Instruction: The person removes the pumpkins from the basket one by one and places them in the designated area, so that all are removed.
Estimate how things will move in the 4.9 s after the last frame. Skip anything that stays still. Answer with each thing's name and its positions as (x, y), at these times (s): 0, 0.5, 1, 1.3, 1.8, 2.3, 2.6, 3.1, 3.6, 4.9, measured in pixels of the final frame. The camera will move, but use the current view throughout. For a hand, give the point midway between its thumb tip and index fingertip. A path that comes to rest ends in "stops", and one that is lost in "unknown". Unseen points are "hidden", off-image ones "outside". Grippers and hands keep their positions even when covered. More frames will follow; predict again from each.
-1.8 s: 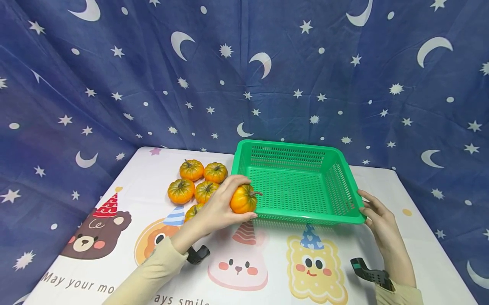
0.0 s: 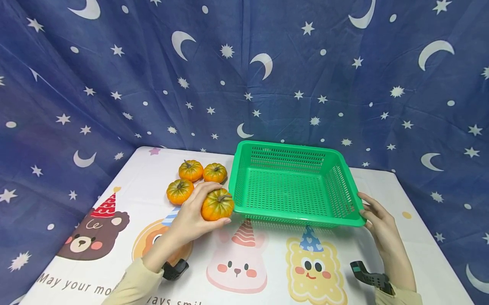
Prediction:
small orange pumpkin: (218, 205) (204, 207) (191, 209) (184, 209) (174, 210) (168, 211) (167, 212) (168, 216) stops
left hand: (225, 204) (212, 204) (198, 205) (190, 204) (180, 206) (174, 207) (173, 209) (173, 214) stops

